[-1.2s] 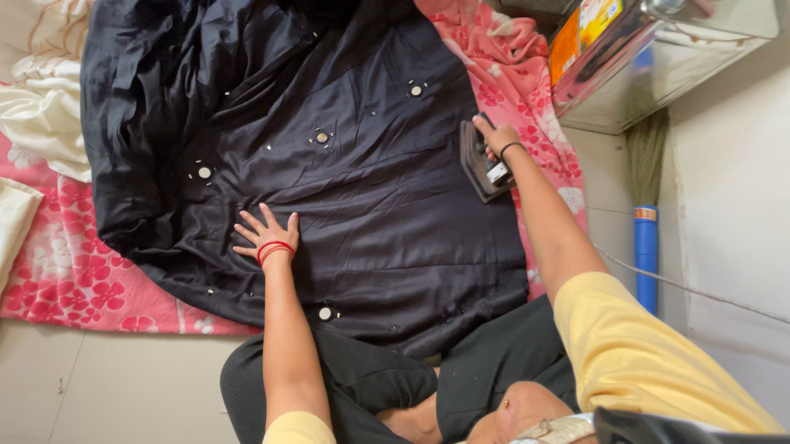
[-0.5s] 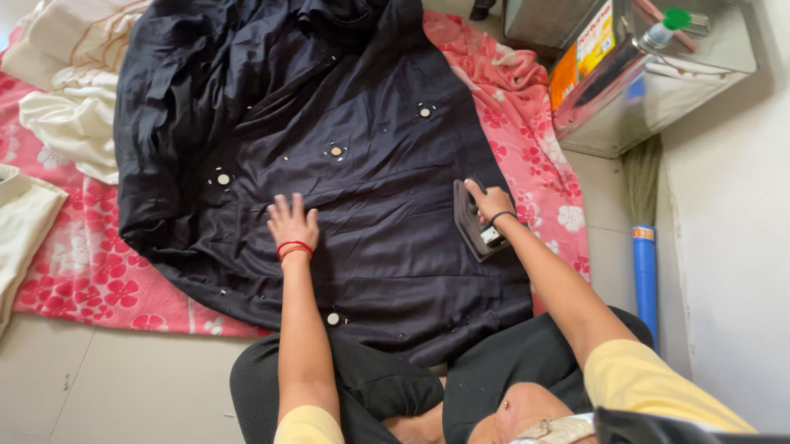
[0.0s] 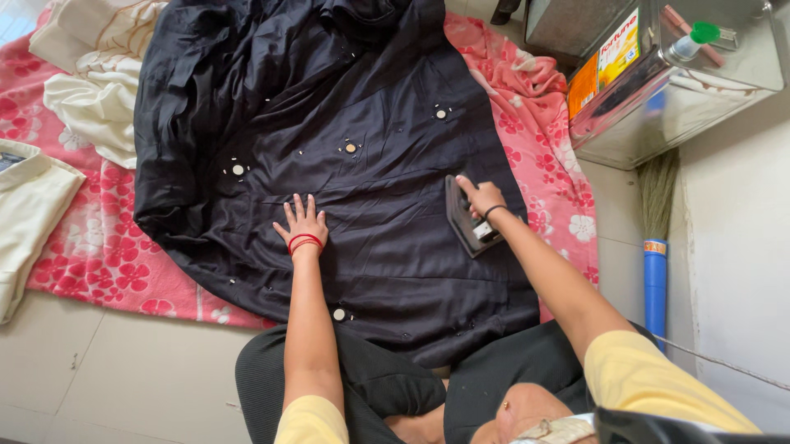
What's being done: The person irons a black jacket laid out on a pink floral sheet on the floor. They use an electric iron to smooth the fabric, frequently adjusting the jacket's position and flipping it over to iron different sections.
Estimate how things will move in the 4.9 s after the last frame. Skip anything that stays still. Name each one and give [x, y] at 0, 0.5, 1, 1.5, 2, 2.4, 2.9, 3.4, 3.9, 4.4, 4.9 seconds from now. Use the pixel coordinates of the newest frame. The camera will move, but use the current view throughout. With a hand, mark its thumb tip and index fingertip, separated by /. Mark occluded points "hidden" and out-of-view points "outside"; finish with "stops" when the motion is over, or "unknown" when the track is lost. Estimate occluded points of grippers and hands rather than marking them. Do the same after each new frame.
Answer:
dark electric iron: [470, 217] [457, 202] [443, 206] [427, 234] [399, 226] [392, 221] [390, 245] [362, 224] [406, 264] [333, 272] [302, 251]
left hand: [322, 213]/[308, 194] [322, 214]/[302, 195] [320, 215]/[302, 198] [274, 222]/[271, 214] [263, 216]/[262, 211] [261, 214]/[260, 213] [254, 216]/[251, 213] [244, 214]/[245, 216] [294, 227]/[288, 214] [219, 220]/[204, 212] [209, 229]/[197, 224]
right hand: [459, 176]/[471, 201] [446, 161]/[457, 186] [429, 165]/[440, 191] [408, 193]/[422, 217] [379, 186]/[396, 210] [369, 185]/[389, 207] [362, 214]/[387, 235] [331, 204]/[359, 214] [382, 275]/[392, 260] [301, 279]/[317, 263] [259, 236]/[295, 230]

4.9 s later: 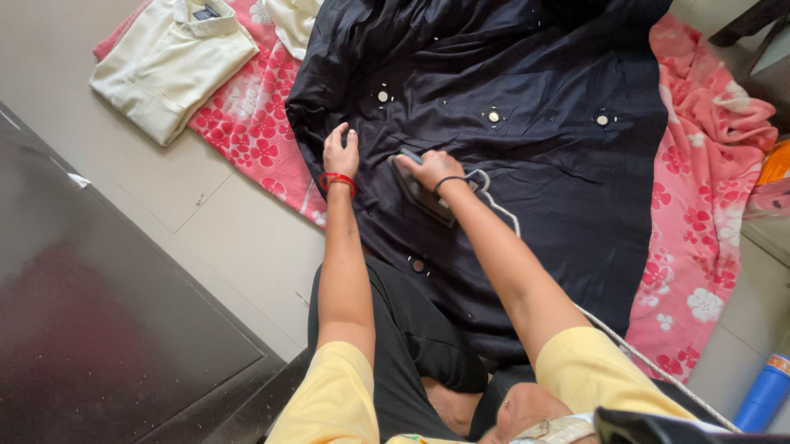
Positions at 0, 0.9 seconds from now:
dark electric iron: [425, 190] [438, 220]
left hand: [352, 133]/[344, 124] [311, 174]/[283, 158]
right hand: [398, 158]/[425, 167] [407, 208]/[429, 206]

